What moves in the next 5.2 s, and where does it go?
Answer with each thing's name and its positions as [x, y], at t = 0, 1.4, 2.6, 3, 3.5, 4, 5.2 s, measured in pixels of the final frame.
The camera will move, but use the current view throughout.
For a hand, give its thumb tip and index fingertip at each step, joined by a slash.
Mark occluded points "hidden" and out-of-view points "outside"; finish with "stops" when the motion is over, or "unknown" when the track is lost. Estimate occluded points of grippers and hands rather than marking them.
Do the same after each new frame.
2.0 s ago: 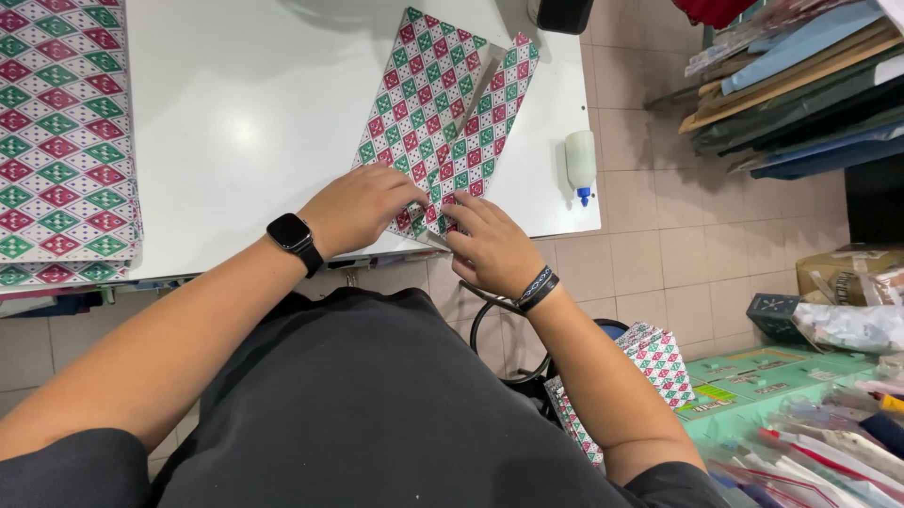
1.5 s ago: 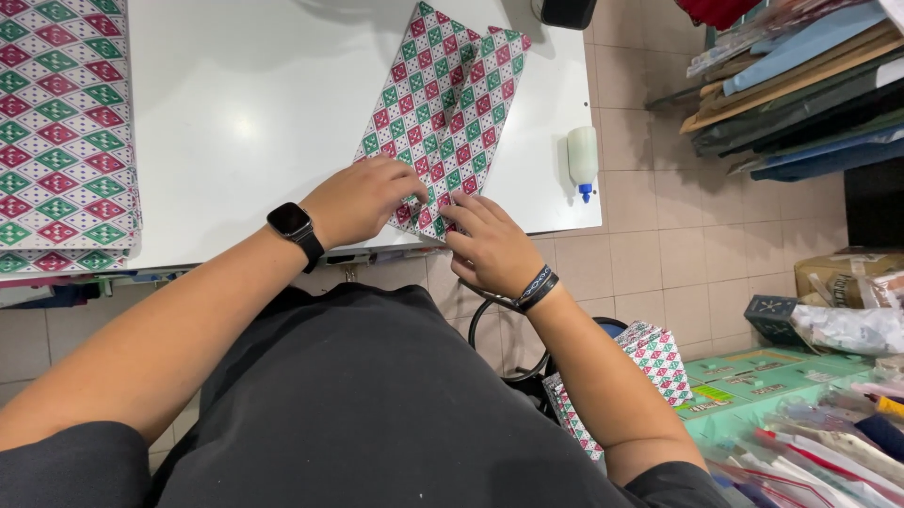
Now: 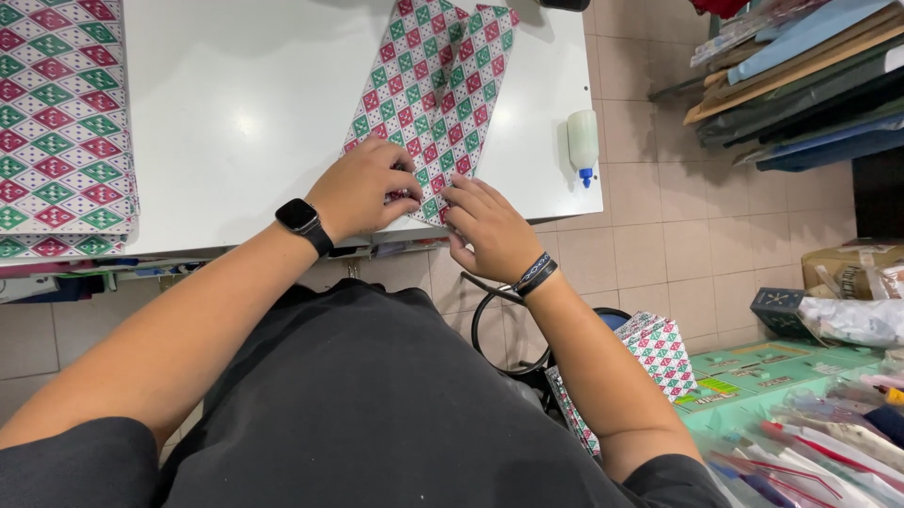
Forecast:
folded diamond-patterned paper bag: [429, 102] [396, 87] [394, 93] [393, 91] [393, 91] [393, 97] [390, 108]
left hand: [414, 203]/[413, 196] [400, 190]/[402, 182] [399, 189]/[399, 183] [398, 193]/[399, 182] [401, 187]/[407, 188] [406, 205]/[422, 214] [325, 167]/[332, 186]
right hand: [452, 235]/[450, 223] [468, 209]/[454, 195] [473, 195]/[446, 203] [474, 201]/[448, 210] [472, 201]/[448, 207] [481, 138]/[457, 132] [422, 138]/[407, 91]

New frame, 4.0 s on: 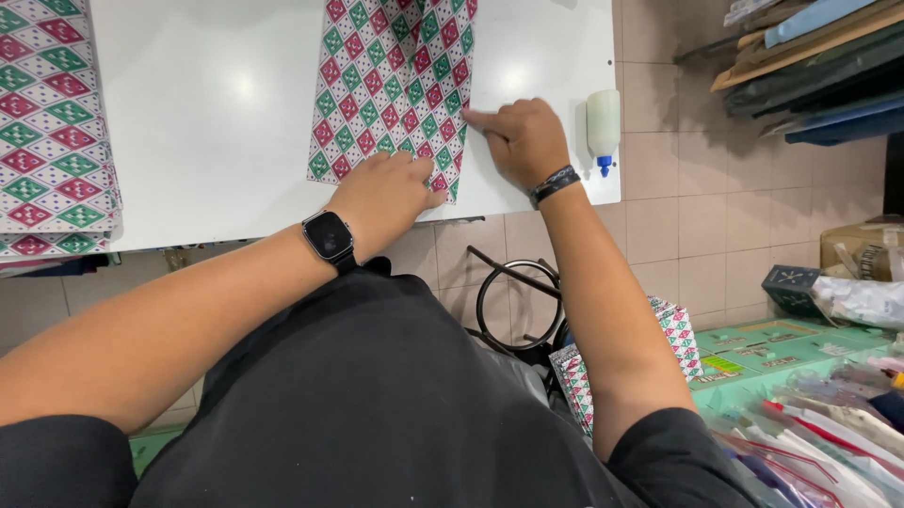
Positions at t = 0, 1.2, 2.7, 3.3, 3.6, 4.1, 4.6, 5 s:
folded diamond-patterned paper bag: [394, 76] [391, 90] [383, 119] [372, 117] [371, 123] [367, 128] [356, 171] [337, 194]
left hand: [409, 196]/[425, 206] [321, 156]/[330, 176] [323, 125]/[321, 111] [360, 110]/[326, 38] [334, 88]/[281, 8] [299, 85]/[243, 9] [303, 124]/[265, 52] [302, 143]/[279, 67]
right hand: [491, 122]/[465, 115] [427, 124]/[410, 72] [429, 182]/[438, 121] [395, 118]/[443, 54] [427, 118]/[472, 61] [522, 129]/[528, 86] [484, 244]/[489, 230] [450, 275]/[441, 263]

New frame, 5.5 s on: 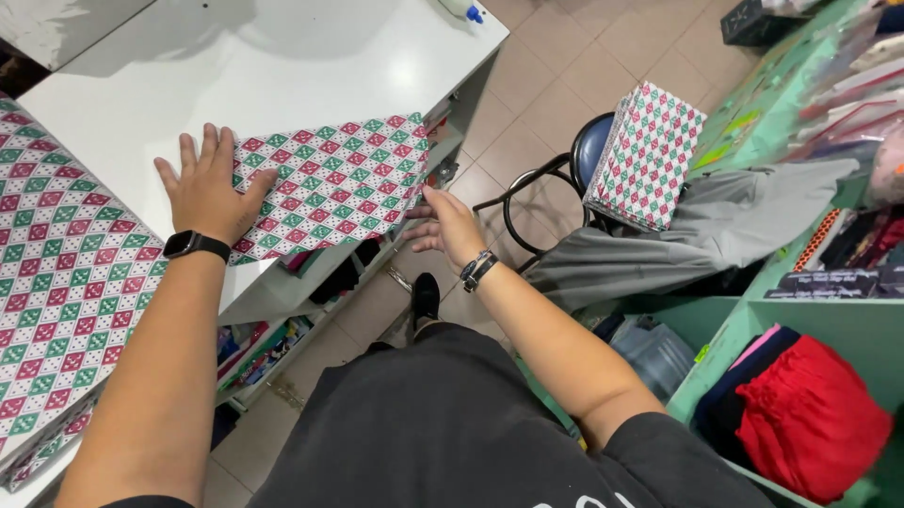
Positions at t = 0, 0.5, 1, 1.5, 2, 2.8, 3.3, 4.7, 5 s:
folded diamond-patterned paper bag: [318, 189] [328, 187] [330, 182] [339, 180] [339, 179] [339, 181] [335, 182] [333, 189] [332, 189]
right hand: [425, 190]/[414, 199] [439, 179]/[420, 190] [424, 180]/[412, 190] [422, 188]/[412, 194] [431, 197]/[427, 212] [436, 188]/[443, 217] [427, 182]/[425, 206] [436, 195]/[417, 215] [433, 195]/[416, 208]

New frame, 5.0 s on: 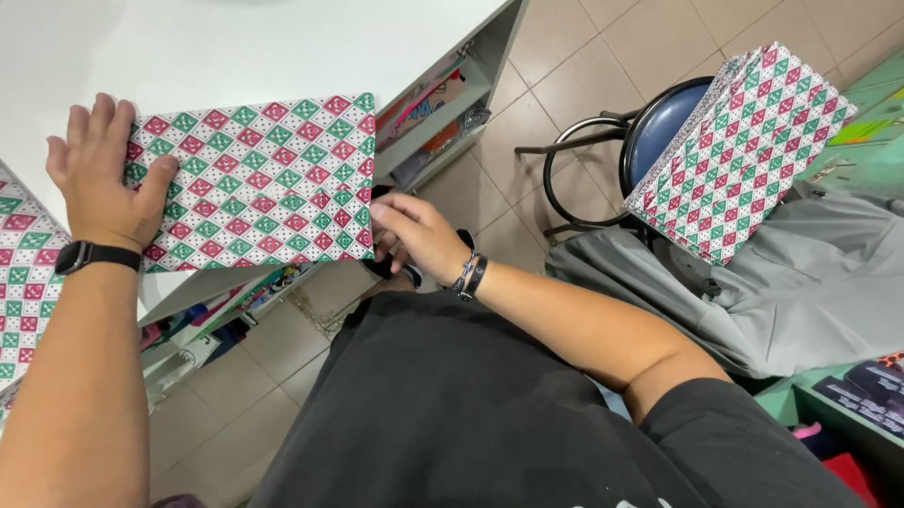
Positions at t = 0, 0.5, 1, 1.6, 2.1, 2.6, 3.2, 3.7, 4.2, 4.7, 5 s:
folded diamond-patterned paper bag: [246, 183] [246, 182] [246, 179] [158, 76] [139, 95] [135, 95] [150, 92] [175, 103] [142, 120] [152, 106] [188, 73]
left hand: [171, 156]/[131, 107] [168, 155]/[128, 106] [164, 149]/[128, 99] [62, 118]/[50, 98] [155, 136]/[96, 91] [139, 122]/[49, 95] [128, 128]/[42, 102] [125, 150]/[59, 130] [166, 201]/[124, 176] [178, 298]/[210, 265] [198, 289]/[228, 257]
right hand: [375, 209]/[359, 214] [345, 206]/[351, 194] [381, 205]/[367, 177] [384, 203]/[373, 202] [157, 132]/[118, 88] [169, 41]/outside [175, 21]/outside outside [344, 55]/[354, 19] [366, 208]/[355, 217] [368, 169]/[376, 179]

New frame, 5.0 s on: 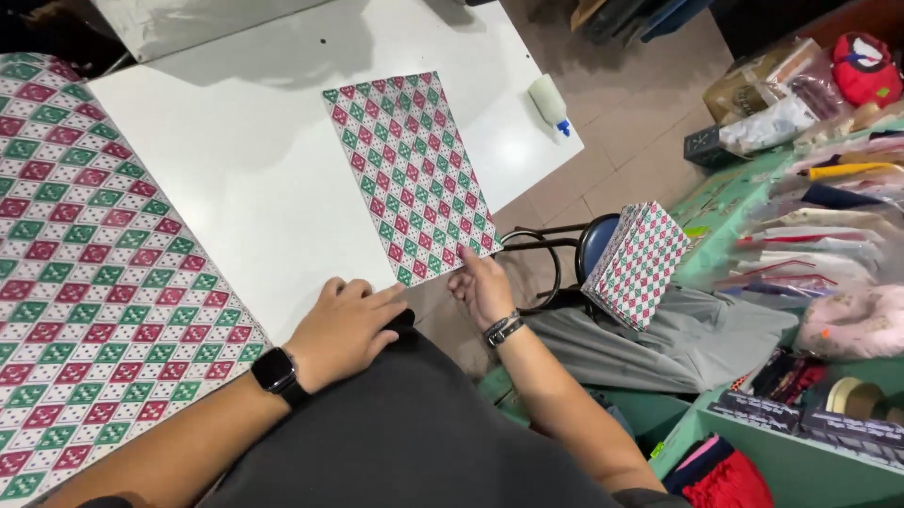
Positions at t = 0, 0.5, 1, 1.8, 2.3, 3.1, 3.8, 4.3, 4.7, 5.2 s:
folded diamond-patterned paper bag: [412, 175] [568, 155] [748, 243] [662, 264] [658, 253] stops
diamond-patterned paper sheet: [88, 289] [88, 289] [88, 289] [88, 289] [88, 289] [88, 289] [59, 290] [141, 300] [457, 192] [492, 150]
left hand: [395, 334]/[401, 310] [419, 313]/[427, 273] [472, 257]/[468, 257] [454, 251]/[447, 257] [475, 251]/[464, 262] [350, 337]/[350, 335] [259, 386]/[260, 367] [300, 359]/[284, 351] [613, 231]/[605, 214] [568, 85]/[562, 77]
right hand: [465, 253]/[462, 261] [607, 225]/[602, 216] [691, 295]/[685, 297] [643, 314]/[628, 318] [532, 299]/[537, 313] [436, 294]/[440, 298] [372, 356]/[374, 350] [427, 334]/[430, 333] [493, 285]/[490, 287] [556, 222]/[545, 222]

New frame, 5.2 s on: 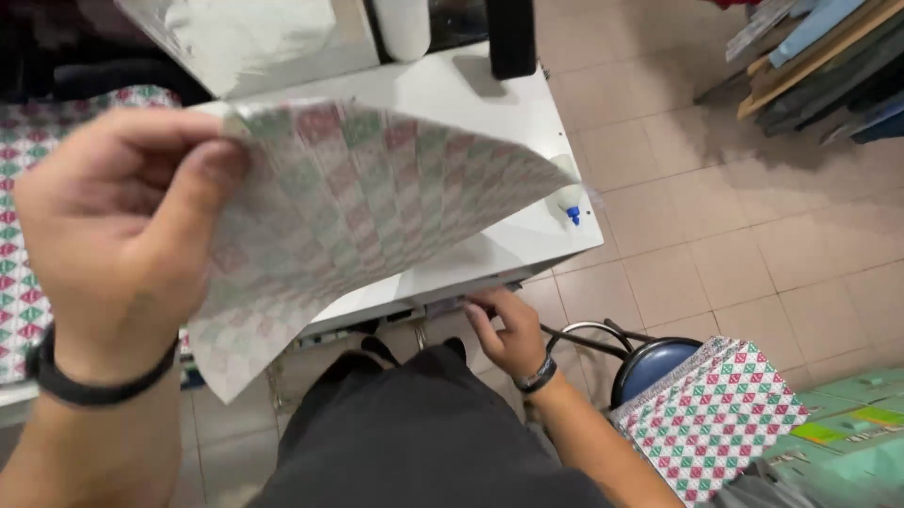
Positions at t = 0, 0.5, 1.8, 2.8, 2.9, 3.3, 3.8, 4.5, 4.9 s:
diamond-patterned paper sheet: [353, 205] [274, 210] [324, 186] [325, 206] [322, 207] [322, 206] [320, 203] [318, 195] [323, 195]
small glue bottle with blue nozzle: [568, 195] [568, 195] [562, 174] [430, 29] [425, 31] [428, 39] [445, 67] [475, 124] [496, 170]
left hand: [226, 137]/[222, 128] [109, 149]/[117, 146] [399, 125]/[404, 128] [450, 169]/[415, 106] [448, 170]/[413, 98] [448, 168]/[414, 101] [446, 165]/[413, 85] stops
right hand: [470, 306]/[465, 303] [357, 266]/[367, 251] [542, 177]/[571, 169] [415, 35]/[426, 27] [410, 40]/[422, 30] [414, 47]/[424, 35] [430, 74]/[444, 76] [461, 130]/[471, 131] [481, 173]/[488, 174]

